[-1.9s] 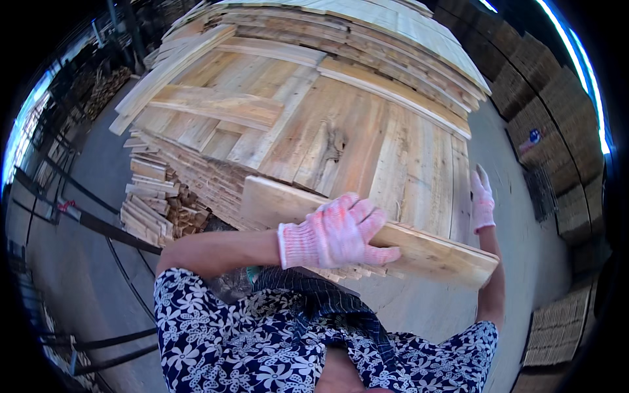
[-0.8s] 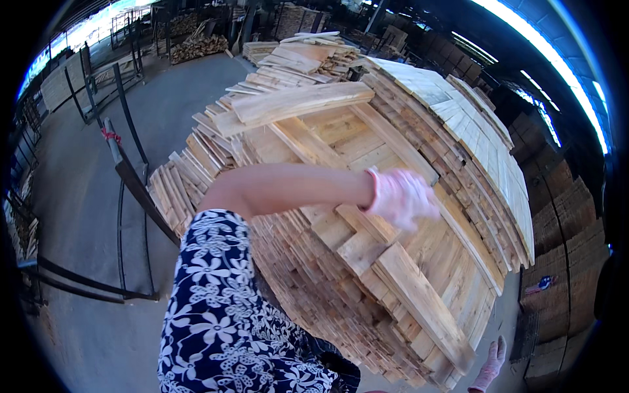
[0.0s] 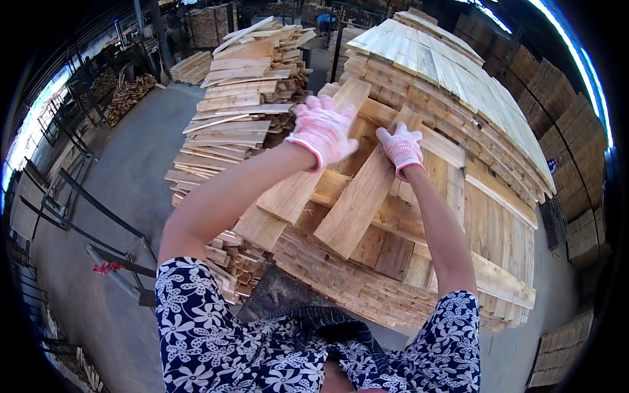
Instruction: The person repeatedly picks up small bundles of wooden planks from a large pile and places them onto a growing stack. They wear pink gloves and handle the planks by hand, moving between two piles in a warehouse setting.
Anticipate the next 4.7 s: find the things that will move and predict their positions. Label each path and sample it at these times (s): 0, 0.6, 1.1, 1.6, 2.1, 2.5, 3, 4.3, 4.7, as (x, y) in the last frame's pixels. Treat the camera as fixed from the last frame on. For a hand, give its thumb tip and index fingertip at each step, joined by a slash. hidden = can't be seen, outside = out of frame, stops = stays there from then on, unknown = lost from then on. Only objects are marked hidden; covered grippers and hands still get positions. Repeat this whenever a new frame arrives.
small bunch of long pale planks: (314, 152) (303, 156) (304, 139) (331, 145) (360, 155) (318, 146) hidden hidden hidden
broad tan wooden plank: (369, 187) (362, 186) (364, 189) (382, 179) (427, 181) hidden hidden hidden hidden
thick bundle of wooden planks: hidden hidden hidden hidden hidden (186, 263) (186, 263) (203, 273) (211, 274)
left hand: (360, 145)/(351, 115) (329, 151)/(320, 117) (317, 117)/(298, 107) (339, 126)/(331, 110) (357, 135)/(343, 129) (335, 106)/(340, 97) (229, 241)/(233, 243) (215, 289)/(225, 298) (224, 290)/(230, 302)
right hand: (380, 131)/(399, 131) (380, 131)/(398, 130) (379, 127)/(397, 127) (369, 106)/(373, 103) (385, 105)/(389, 101) (340, 105)/(348, 104) (177, 152)/(183, 146) (217, 274)/(226, 259) (228, 274)/(236, 265)

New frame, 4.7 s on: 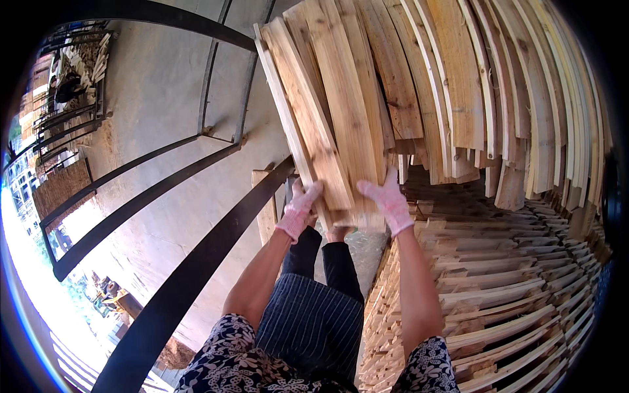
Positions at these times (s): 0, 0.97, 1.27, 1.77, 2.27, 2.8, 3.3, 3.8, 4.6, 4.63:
thick bundle of wooden planks: (329, 118) (323, 208) (329, 224) (357, 248) hidden hidden hidden outside hidden hidden
left hand: (318, 182)/(305, 181) (291, 250)/(300, 249) (296, 250)/(304, 242) (295, 302)/(304, 247) unknown
right hand: (357, 185)/(380, 167) (352, 282)/(350, 270) (364, 250)/(352, 244) (403, 317)/(384, 281) unknown

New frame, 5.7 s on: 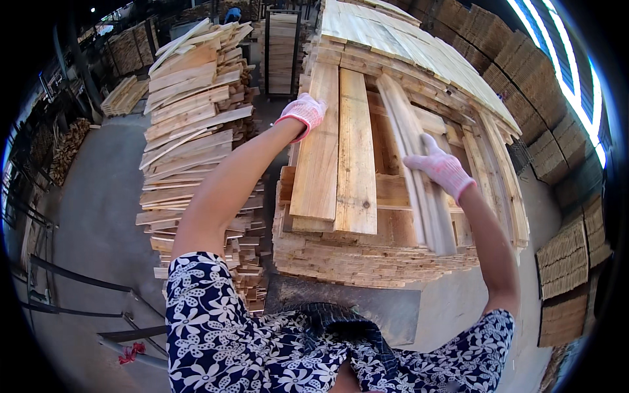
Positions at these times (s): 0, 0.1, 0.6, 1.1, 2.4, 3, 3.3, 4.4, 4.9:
small bunch of long pale planks: (317, 142) (320, 142) (307, 139) (305, 138) (310, 128) stops
thick bundle of wooden planks: (496, 182) (496, 182) (496, 182) (498, 198) (500, 209) (487, 201) (489, 206) (505, 198) (496, 207)
few pale wooden planks: (418, 162) (413, 163) (408, 165) stops
pair of narrow wooden planks: hidden hidden hidden hidden (477, 200) (456, 193) (423, 185) (432, 181) (458, 192)
left hand: (318, 109)/(316, 106) (319, 113)/(318, 107) (324, 109)/(295, 98) (315, 108)/(302, 98) (457, 170)/(450, 143) (482, 164)/(457, 135) (437, 153)/(414, 125) (292, 120)/(269, 116) (480, 187)/(470, 168)
right hand: (411, 167)/(429, 140) (398, 151)/(417, 127) (393, 132)/(409, 119) (504, 185)/(514, 167) (504, 181)/(511, 170) (507, 185)/(512, 175) (503, 187)/(509, 173) (423, 145)/(430, 132) (502, 187)/(506, 188)

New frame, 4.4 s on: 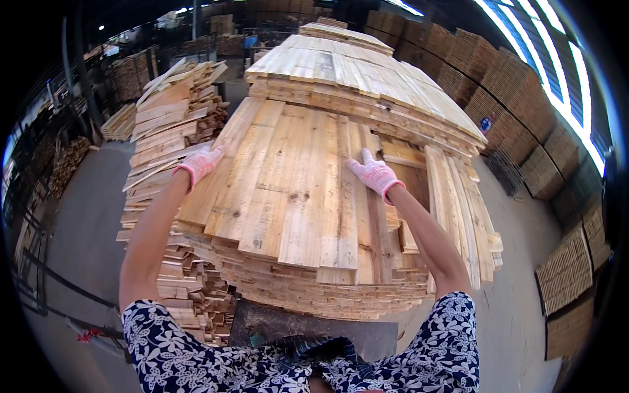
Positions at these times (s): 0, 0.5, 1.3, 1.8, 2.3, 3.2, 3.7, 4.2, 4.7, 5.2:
thick bundle of wooden planks: (460, 211) (456, 225) (459, 223) (448, 194) (448, 194) (448, 194) (435, 204) hidden hidden hidden
pair of narrow wooden planks: (344, 196) (361, 203) (361, 203) (361, 203) (361, 203) (361, 203) (361, 203) hidden hidden hidden
pair of yellowish wooden planks: (444, 211) (444, 211) (335, 208) (283, 208) (317, 192) (406, 204) (411, 204) hidden hidden hidden
left hand: (223, 149)/(212, 147) (410, 199)/(404, 182) (353, 157)/(326, 126) (313, 181)/(295, 145) (346, 166)/(335, 134) (378, 287)/(394, 261) (392, 270)/(394, 246) (342, 250)/(329, 224) (255, 253)/(244, 242) (261, 296)/(260, 296)
right hand: (351, 164)/(366, 152) (463, 202)/(472, 203) (447, 221)/(461, 194) (385, 177)/(396, 164) (385, 175)/(388, 167) (404, 173)/(409, 170) (420, 172)/(419, 168) (444, 218)/(450, 198) (311, 314)/(299, 303) (249, 258)/(249, 259)

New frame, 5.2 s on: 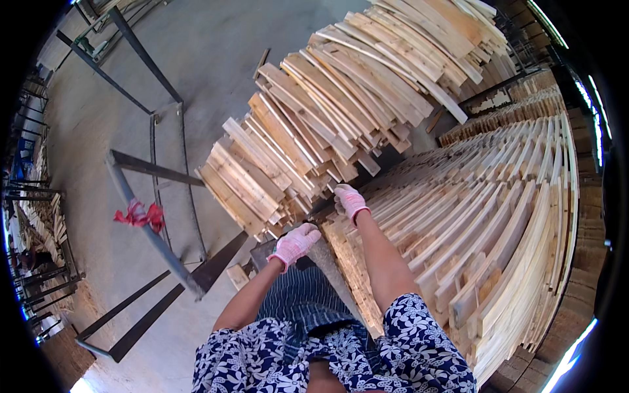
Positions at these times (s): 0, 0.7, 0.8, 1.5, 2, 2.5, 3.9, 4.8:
bundle of broad wooden planks: hidden (392, 109) (392, 109) (382, 129) (357, 119) (324, 123) (282, 168) (405, 148)
left hand: (317, 233)/(314, 228) (351, 135)/(345, 131) (352, 125)/(347, 123) (362, 107)/(348, 112) (346, 115)/(348, 115) (317, 147)/(299, 142) (272, 197)/(258, 189) (258, 233)/(279, 158)
right hand: (336, 187)/(335, 186) (426, 108)/(427, 116) (421, 104)/(421, 110) (393, 126)/(393, 130) (369, 119)/(371, 116) (333, 144)/(348, 150) (303, 159)/(293, 169) (437, 266)/(468, 205)

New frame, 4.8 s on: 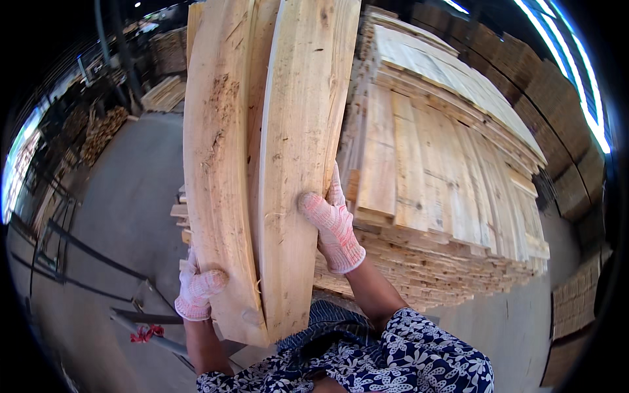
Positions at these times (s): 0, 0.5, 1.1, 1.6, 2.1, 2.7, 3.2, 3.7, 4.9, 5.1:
bundle of broad wooden planks: (267, 167) (452, 209) (522, 236) (511, 232) (394, 183) (328, 183) (310, 290) (354, 246) (371, 231) (362, 192)
long pale wooden plank: hidden hidden hidden hidden (500, 222) (458, 154) (392, 138) (362, 91) (378, 108) (378, 108)
left hand: (217, 279)/(208, 235) (358, 220)/(342, 175) (521, 234)/(502, 211) (522, 196)/(503, 169) (408, 147)/(389, 118) (353, 150)/(324, 110) (283, 265)/(280, 255) (348, 246)/(330, 230) (312, 191)/(310, 185) (339, 162)/(344, 166)
right hand: (305, 196)/(316, 154) (471, 217)/(461, 193) (528, 218)/(531, 210) (532, 212)/(535, 204) (517, 204)/(525, 192) (465, 172)/(463, 139) (407, 154)/(399, 128) (391, 117)/(387, 88) (405, 272)/(369, 211) (417, 232)/(393, 176)

